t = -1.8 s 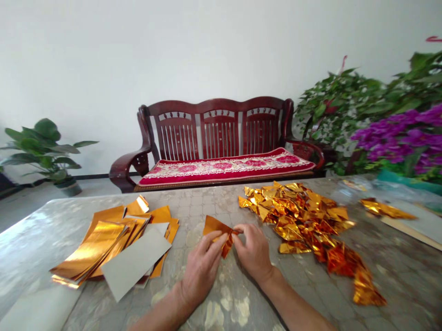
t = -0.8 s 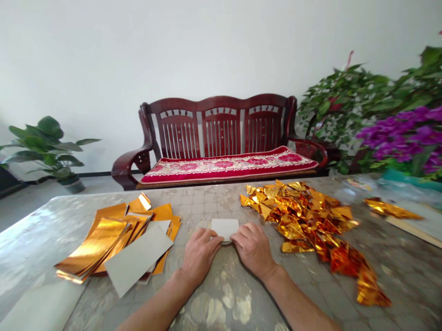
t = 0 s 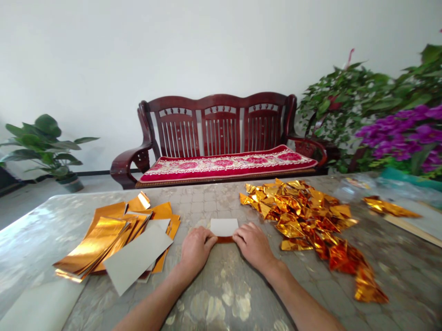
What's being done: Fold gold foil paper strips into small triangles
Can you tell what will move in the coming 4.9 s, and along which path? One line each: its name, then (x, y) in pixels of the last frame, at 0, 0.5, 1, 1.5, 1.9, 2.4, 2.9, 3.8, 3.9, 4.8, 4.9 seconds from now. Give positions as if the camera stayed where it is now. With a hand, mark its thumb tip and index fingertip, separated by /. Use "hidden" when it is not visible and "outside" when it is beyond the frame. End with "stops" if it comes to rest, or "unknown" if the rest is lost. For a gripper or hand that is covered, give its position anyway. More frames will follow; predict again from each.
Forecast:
gold foil paper sheet: (224, 230) (222, 230) (222, 230) (222, 229) (222, 230) (223, 231) (223, 237) (221, 241) (221, 241) (222, 235) (221, 234)
left hand: (214, 236)/(213, 243) (213, 235)/(209, 243) (213, 236)/(208, 241) (219, 243)/(227, 241) (219, 254)/(226, 249) (211, 256)/(218, 250) (213, 237)/(217, 229) (209, 236)/(215, 230) (209, 236)/(215, 230) (214, 253)/(223, 261) (215, 253)/(225, 255)
right hand: (235, 234)/(235, 240) (234, 234)/(234, 236) (234, 234)/(234, 236) (235, 233)/(233, 228) (233, 234)/(232, 221) (240, 233)/(235, 231) (229, 248)/(221, 253) (229, 242)/(219, 240) (228, 243)/(218, 240) (228, 246)/(222, 245) (229, 245)/(223, 243)

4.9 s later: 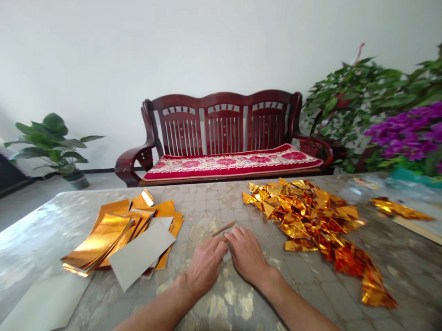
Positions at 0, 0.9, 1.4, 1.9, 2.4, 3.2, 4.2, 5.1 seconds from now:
left hand: (218, 252)/(228, 254) (229, 260)/(228, 247) (220, 243)/(225, 244) (220, 237)/(222, 240) (216, 235)/(215, 239) (215, 231)/(211, 239) (213, 233)/(212, 231) (225, 250)/(233, 239)
right hand: (232, 244)/(226, 242) (238, 245)/(235, 244) (237, 245)/(235, 240) (239, 230)/(238, 234) (241, 230)/(239, 235) (241, 229)/(238, 233) (240, 229)/(239, 228) (235, 230)/(239, 229)

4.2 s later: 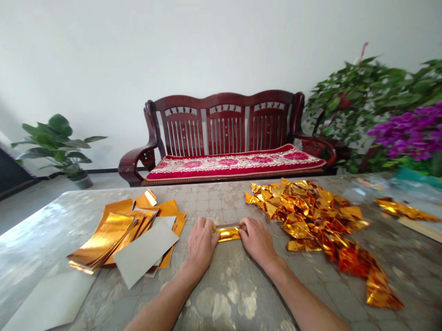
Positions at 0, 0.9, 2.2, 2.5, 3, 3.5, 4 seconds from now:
left hand: (216, 232)/(214, 230) (227, 250)/(236, 238) (223, 244)/(223, 248) unknown
right hand: (243, 228)/(241, 227) (237, 229)/(241, 229) (235, 237)/(235, 241) (235, 235)/(236, 240) (233, 235)/(232, 239) (233, 236)/(232, 238) (229, 232)/(231, 235)

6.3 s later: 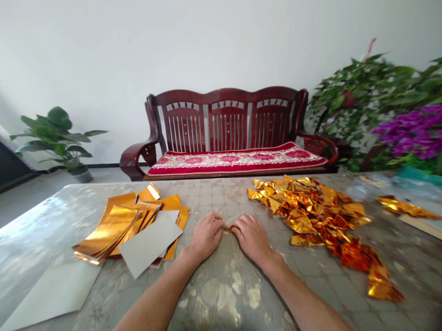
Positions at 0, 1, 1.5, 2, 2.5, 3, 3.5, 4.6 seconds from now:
gold foil paper sheet: (228, 226) (229, 224) (230, 225) (231, 224) (231, 225) (234, 225) (235, 226) (238, 232)
left hand: (220, 228)/(228, 229) (223, 226)/(222, 232) (224, 226)/(222, 231) (223, 227)/(222, 231) (223, 228)/(222, 229) (231, 234)/(233, 234) (231, 241)/(232, 243) (238, 242)/(239, 240)
right hand: (233, 226)/(235, 231) (236, 224)/(238, 230) (239, 225)/(240, 230) (239, 224)/(240, 229) (238, 225)/(240, 228) (239, 224)/(240, 226) (243, 224)/(241, 226) (245, 221)/(247, 220)

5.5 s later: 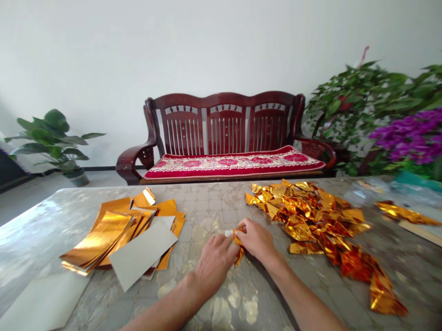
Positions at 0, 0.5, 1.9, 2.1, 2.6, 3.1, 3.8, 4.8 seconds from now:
gold foil paper sheet: (237, 243) (237, 246) (227, 235) (229, 234) (229, 233) (230, 233) (225, 243) (225, 252)
left hand: (237, 255)/(240, 248) (236, 254)/(239, 245) (220, 242)/(224, 243) (226, 241)/(228, 242) (227, 239)/(228, 238) (220, 233)/(223, 221) (222, 230)/(223, 233) (224, 231)/(225, 234)
right hand: (239, 230)/(240, 229) (240, 232)/(238, 234) (235, 236)/(231, 237) (237, 236)/(230, 235) (236, 232)/(232, 235) (241, 233)/(234, 224) (234, 230)/(231, 233) (234, 231)/(231, 234)

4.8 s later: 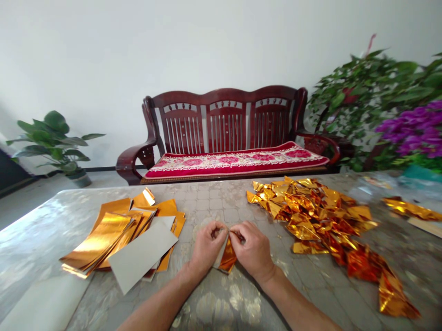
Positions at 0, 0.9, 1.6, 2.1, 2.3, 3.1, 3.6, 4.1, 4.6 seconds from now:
left hand: (224, 231)/(226, 234) (227, 243)/(232, 237) stops
right hand: (235, 231)/(232, 235) (239, 233)/(237, 234) (240, 236)/(236, 236) (238, 236)/(235, 240) (238, 237)/(236, 242) (240, 240)/(237, 245) (241, 241)/(234, 242) (245, 243)/(231, 248) (237, 241)/(230, 243)

